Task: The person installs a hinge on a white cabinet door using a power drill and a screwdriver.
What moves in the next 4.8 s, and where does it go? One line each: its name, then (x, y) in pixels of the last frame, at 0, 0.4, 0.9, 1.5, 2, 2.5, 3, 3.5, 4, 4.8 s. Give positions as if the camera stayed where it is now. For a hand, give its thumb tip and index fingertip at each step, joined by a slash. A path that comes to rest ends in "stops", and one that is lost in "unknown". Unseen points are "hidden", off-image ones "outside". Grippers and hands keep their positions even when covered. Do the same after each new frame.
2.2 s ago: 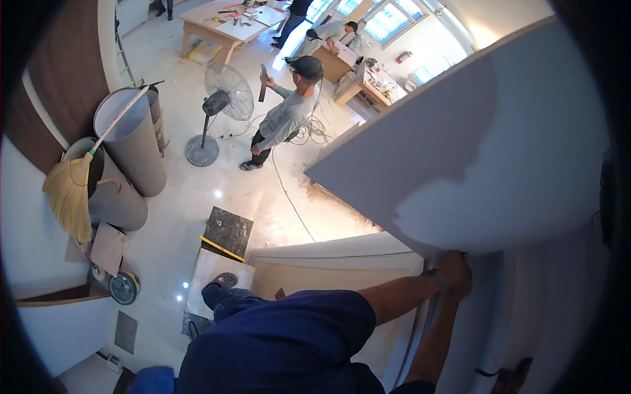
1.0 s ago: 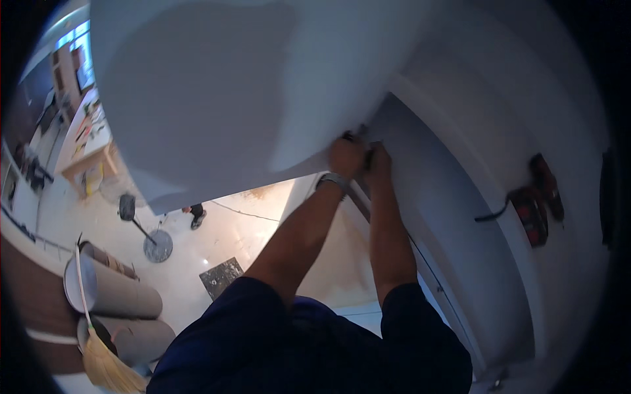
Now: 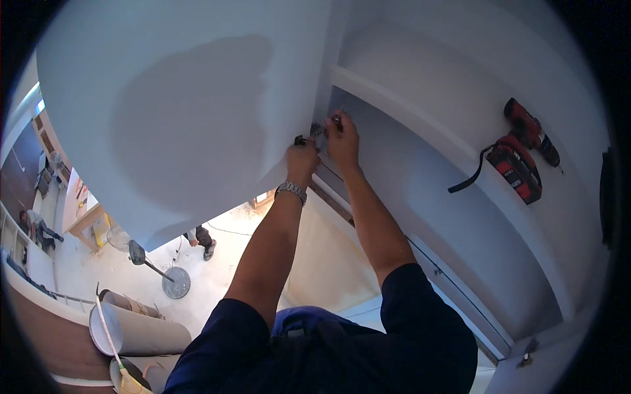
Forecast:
stubby black and yellow screwdriver: (334, 123) (330, 138) (326, 136) (328, 130) (331, 142) (333, 139) (314, 133) (331, 140) (320, 146) (323, 134)
left hand: (315, 136)/(318, 148) (312, 135)/(315, 145) (313, 135)/(314, 146) (313, 133)/(316, 146) (314, 136)/(317, 148) (322, 139)/(318, 146) (308, 139)/(306, 147) (313, 135)/(316, 147) (271, 266)/(266, 277) (248, 328)/(246, 332)
right hand: (328, 119)/(332, 115) (330, 142)/(330, 131) (324, 140)/(325, 128) (329, 138)/(327, 127) (322, 136)/(321, 137) (329, 139)/(330, 139) (316, 136)/(318, 131) (326, 127)/(326, 132) (320, 148)/(318, 143) (318, 147)/(319, 140)

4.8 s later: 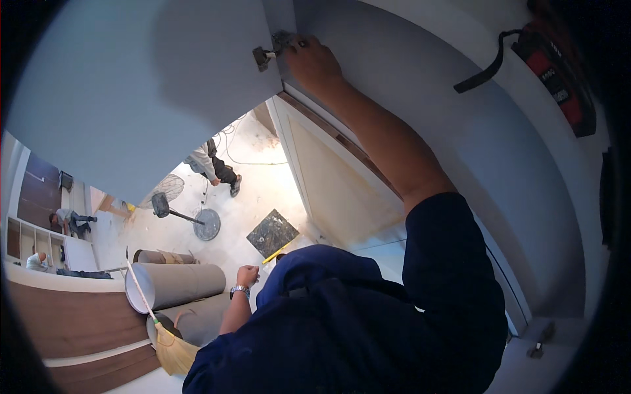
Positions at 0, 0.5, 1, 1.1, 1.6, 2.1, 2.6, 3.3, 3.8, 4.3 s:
stubby black and yellow screwdriver: (299, 43) (304, 61) (298, 55) (297, 58) (297, 51) (295, 51) (301, 57) (300, 54) (306, 60) hidden
left hand: (258, 265)/(257, 269) (264, 280)/(263, 287) (260, 243)/(259, 250) (268, 216)/(264, 218) (329, 143)/(320, 97) stops
right hand: (295, 58)/(295, 51) (297, 50)/(301, 51) (297, 39)/(295, 43) (292, 45)/(292, 50) (293, 55)/(298, 54) (292, 54)/(300, 51) (301, 48)/(306, 53) (298, 54)/(306, 54) (300, 54)/(306, 60) unknown

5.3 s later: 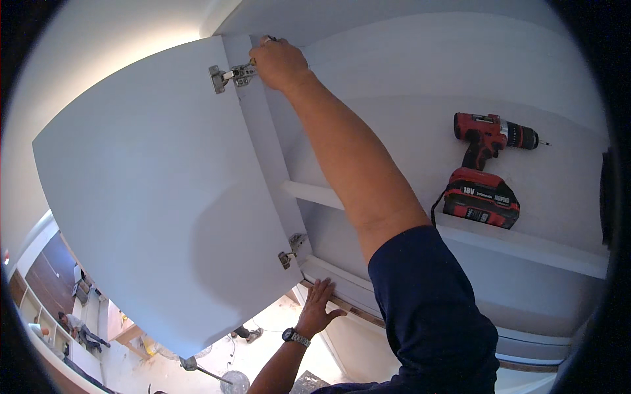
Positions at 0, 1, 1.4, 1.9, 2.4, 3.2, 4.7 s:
stubby black and yellow screwdriver: (258, 55) (245, 62) (253, 60) (250, 57) (247, 59) (248, 60) (250, 68)
right hand: (262, 58)/(258, 56) (257, 63)/(261, 65) (263, 54)/(266, 48) (254, 58)/(260, 52) (251, 55)/(255, 54) stops

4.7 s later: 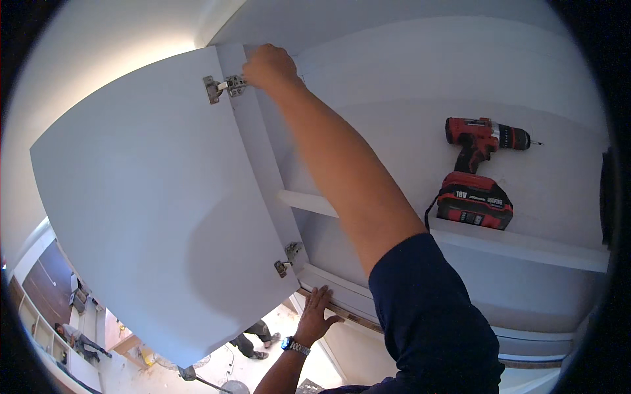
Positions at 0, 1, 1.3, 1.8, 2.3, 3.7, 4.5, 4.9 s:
stubby black and yellow screwdriver: (246, 77) (253, 77) (247, 81) (247, 78) (266, 80) (263, 77) hidden hidden
left hand: (342, 316)/(330, 289) (343, 315)/(333, 288) (342, 315)/(332, 289) (342, 315)/(331, 289) (348, 315)/(337, 289) (367, 216)/(356, 199) stops
right hand: (244, 66)/(259, 63) (250, 81)/(255, 72) (246, 85)/(249, 76) (249, 80)/(256, 76) (257, 74)/(262, 79) (251, 74)/(268, 77) (259, 82)/(266, 69) (258, 83)/(270, 73)

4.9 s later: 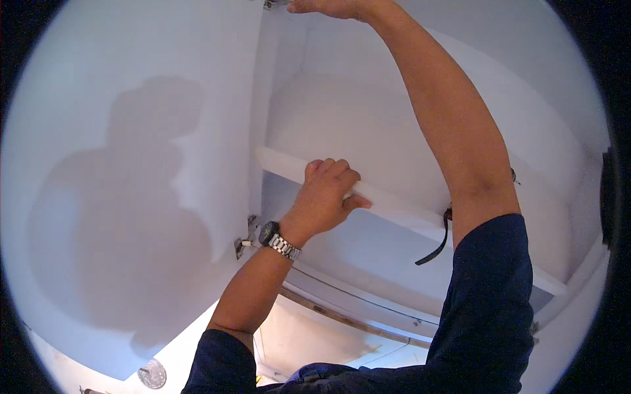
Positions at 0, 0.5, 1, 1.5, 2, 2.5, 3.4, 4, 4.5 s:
red and black cordless drill: (501, 185) (501, 185) (501, 185) (484, 185) (486, 170) (475, 138) (384, 81) (381, 78) (378, 82)
left hand: (365, 202)/(356, 182) (362, 201)/(354, 178) (372, 194)/(362, 168) (368, 192)/(356, 167) (370, 194)/(359, 173) (363, 193)/(352, 170) stops
right hand: (295, 5)/(312, 3) (367, 45)/(378, 33) (393, 295)/(400, 286) (480, 144)/(493, 154) (476, 146)/(492, 135) (462, 89)/(450, 88) (367, 29)/(364, 27) (362, 28)/(359, 25) (361, 33)/(359, 30)

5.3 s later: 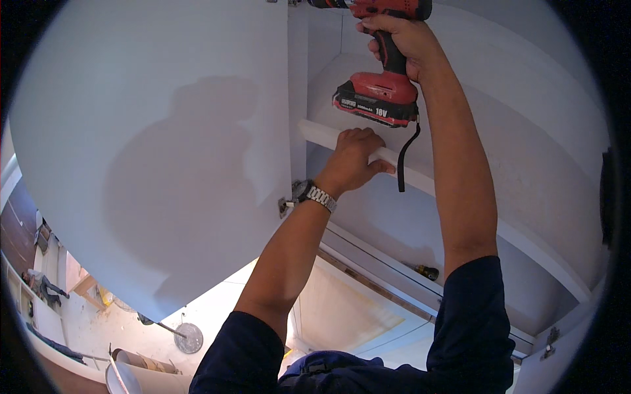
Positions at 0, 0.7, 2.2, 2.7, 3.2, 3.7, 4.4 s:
red and black cordless drill: (385, 59) (392, 55) (512, 210) (502, 218) (512, 215) (520, 212) (383, 300)
small metal screw: (443, 299) (443, 299) (443, 299) (442, 300) (406, 288) (366, 274) (285, 292)
left hand: (390, 167)/(381, 146) (390, 169)/(383, 149) (386, 161)/(381, 139) (433, 301)/(438, 296) (431, 298)/(433, 298) (356, 269)/(362, 272) (274, 295)/(278, 291)
right hand: (365, 18)/(364, 17) (370, 17)/(368, 13) (543, 160)/(531, 146) (543, 164)/(532, 155) unknown

